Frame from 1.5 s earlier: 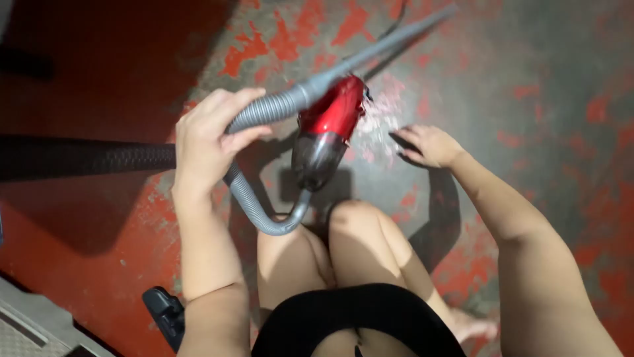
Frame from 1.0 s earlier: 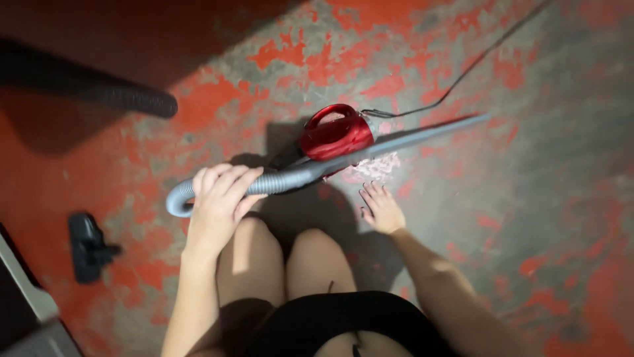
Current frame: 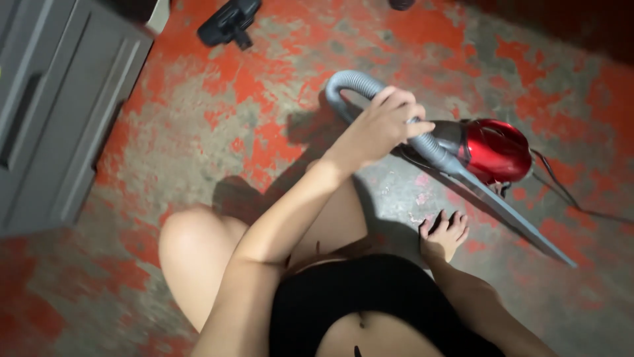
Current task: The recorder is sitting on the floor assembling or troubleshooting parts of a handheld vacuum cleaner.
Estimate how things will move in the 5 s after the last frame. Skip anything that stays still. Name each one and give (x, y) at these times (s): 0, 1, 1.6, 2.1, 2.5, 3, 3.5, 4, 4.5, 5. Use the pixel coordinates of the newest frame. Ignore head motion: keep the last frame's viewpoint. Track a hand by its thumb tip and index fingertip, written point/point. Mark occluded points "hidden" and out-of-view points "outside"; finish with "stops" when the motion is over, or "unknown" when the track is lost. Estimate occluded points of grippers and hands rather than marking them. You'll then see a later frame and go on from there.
red handheld vacuum cleaner: (477, 151) (490, 117) stops
gray vacuum hose with crevice nozzle: (451, 166) (438, 164) (428, 98) stops
left hand: (409, 135)/(432, 127) (361, 167)/(373, 154) (190, 185)/(183, 173) (137, 154)/(136, 150) (126, 140)/(125, 139) (124, 136)/(134, 133) (121, 133)/(135, 134) (116, 132)/(130, 130) (148, 154)/(152, 151) (219, 119)/(221, 109)
right hand: (426, 220)/(445, 210) (440, 207)/(453, 197) (223, 176)/(224, 175) (164, 131)/(164, 134) (141, 114)/(142, 109) (126, 110)/(124, 108) (129, 102)/(137, 109) (133, 123)/(138, 122) (175, 137)/(176, 135) (263, 113)/(262, 111)

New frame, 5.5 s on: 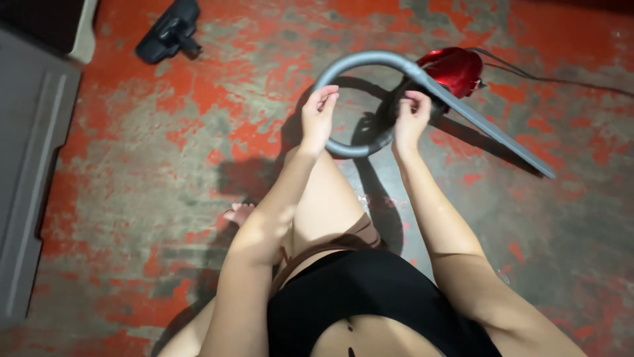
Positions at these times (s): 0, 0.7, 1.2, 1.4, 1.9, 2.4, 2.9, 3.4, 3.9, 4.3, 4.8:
red handheld vacuum cleaner: (438, 84) (438, 84) (431, 97) (433, 97) (436, 115) (443, 131) (366, 128) (258, 141) (220, 175) (214, 179) (226, 175)
gray vacuum hose with crevice nozzle: (426, 81) (422, 106) (391, 85) (364, 85) (335, 104) (337, 117) (297, 108) (174, 158) (169, 196) (181, 189) (178, 201)
left hand: (335, 95)/(335, 88) (377, 107)/(380, 102) (370, 97)/(369, 65) (357, 105)/(346, 64) (339, 117)/(322, 93) (338, 131)/(320, 108) (305, 135)/(283, 115) (187, 196)/(156, 198) (158, 228)/(157, 225) (166, 223)/(160, 219) (166, 230)/(176, 227)
right hand: (401, 99)/(403, 95) (444, 100)/(437, 106) (383, 72)/(385, 71) (359, 76)/(355, 76) (446, 80)/(439, 64) (467, 110)/(474, 93) (372, 140)/(388, 117) (282, 152)/(291, 126) (246, 175)/(247, 149) (240, 172)/(216, 147) (251, 158)/(226, 150)

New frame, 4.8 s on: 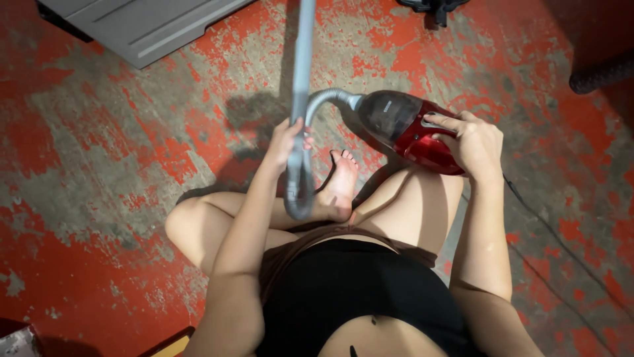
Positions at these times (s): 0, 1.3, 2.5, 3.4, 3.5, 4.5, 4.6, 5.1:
red handheld vacuum cleaner: (416, 131) (399, 115) (391, 117) (386, 121) (386, 121) (398, 120) stops
gray vacuum hose with crevice nozzle: (300, 104) (282, 87) (273, 90) (263, 97) (269, 90) (296, 71) (299, 70) (306, 73)
left hand: (301, 117)/(305, 122) (282, 95)/(289, 99) (274, 100)/(285, 104) (264, 108)/(278, 113) (272, 106)/(282, 108) (294, 79)/(304, 86) (298, 78)/(307, 85) (305, 86)/(312, 92)
right hand: (438, 138)/(432, 115) (427, 118)/(411, 98) (401, 127)/(413, 98) (398, 129)/(409, 102) (400, 129)/(410, 101) (409, 129)/(423, 103) (409, 129)/(421, 101) (415, 130)/(427, 103)

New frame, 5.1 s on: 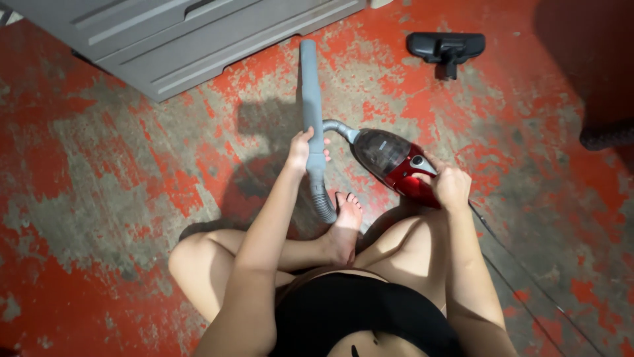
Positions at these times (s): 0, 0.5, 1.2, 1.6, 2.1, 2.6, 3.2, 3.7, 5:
red handheld vacuum cleaner: (401, 167) (408, 163) (412, 159) (417, 159) (422, 163) (420, 160) (422, 158) (417, 155) (417, 153)
gray vacuum hose with crevice nozzle: (313, 114) (337, 99) (362, 81) (379, 86) (388, 82) (386, 89) (383, 84) (355, 100) (355, 102)
left hand: (311, 126)/(318, 131) (333, 110)/(343, 120) (364, 91)/(364, 93) (388, 92)/(384, 94) (398, 87)/(386, 84) (397, 90)/(389, 89) (393, 84)/(390, 88) (347, 105)/(365, 112) (357, 124)/(360, 125)
right hand: (414, 176)/(427, 151) (418, 173)/(434, 149) (423, 171)/(442, 148) stops

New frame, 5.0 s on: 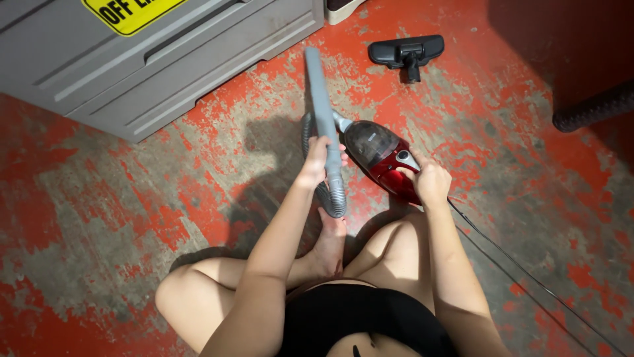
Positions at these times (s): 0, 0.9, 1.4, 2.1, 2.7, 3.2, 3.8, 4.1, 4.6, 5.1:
red handheld vacuum cleaner: (388, 159) (398, 144) (403, 135) (404, 130) (407, 128) (409, 127) (408, 126) (407, 123) (415, 123) (438, 103)
gray vacuum hose with crevice nozzle: (323, 117) (354, 78) (355, 67) (367, 66) (372, 66) (381, 58) (369, 62) (367, 64) (370, 53) (388, 40)
left hand: (328, 137)/(333, 138) (348, 84)/(357, 91) (349, 74)/(358, 85) (361, 71)/(370, 79) (365, 68)/(373, 78) (376, 55)/(383, 65) (361, 69)/(370, 78) (359, 71)/(368, 81) (360, 59)/(366, 70) (384, 33)/(390, 44)
right hand: (397, 170)/(413, 147) (407, 156)/(427, 135) (408, 148)/(431, 130) (407, 144)/(432, 128) (409, 142)/(433, 125) (411, 143)/(434, 125) (411, 142)/(434, 125) (411, 139)/(434, 123) (418, 137)/(445, 122) (437, 118)/(466, 105)

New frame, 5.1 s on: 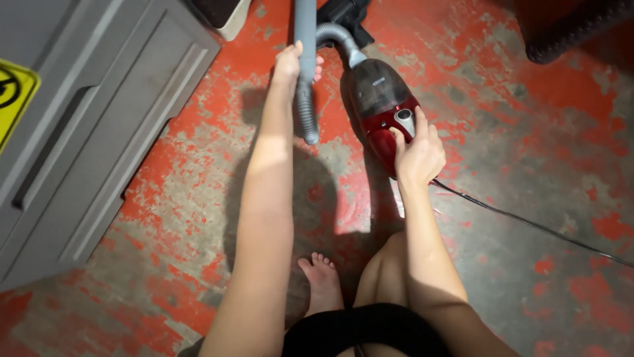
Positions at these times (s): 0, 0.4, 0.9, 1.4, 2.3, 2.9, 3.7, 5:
red handheld vacuum cleaner: (386, 114) (391, 106) (397, 121) (394, 140) (468, 213) (508, 203) (534, 174) (529, 262)
gray vacuum hose with crevice nozzle: (306, 45) (310, 36) (329, 55) (324, 82) (432, 138) (479, 128) (520, 108) (503, 209)
left hand: (297, 40)/(311, 47) (302, 27)/(316, 36) (318, 66)/(326, 73) (310, 106)/(320, 111) (398, 165)/(404, 165) (458, 141)/(462, 144) (514, 109)/(515, 115) (476, 223)/(474, 222)
right hand: (392, 132)/(419, 108) (400, 129)/(421, 105) (404, 133)/(423, 118) (404, 151)/(418, 136) (487, 221)/(504, 205) (514, 213)/(538, 202) (543, 188)/(570, 178) (536, 274)/(561, 262)

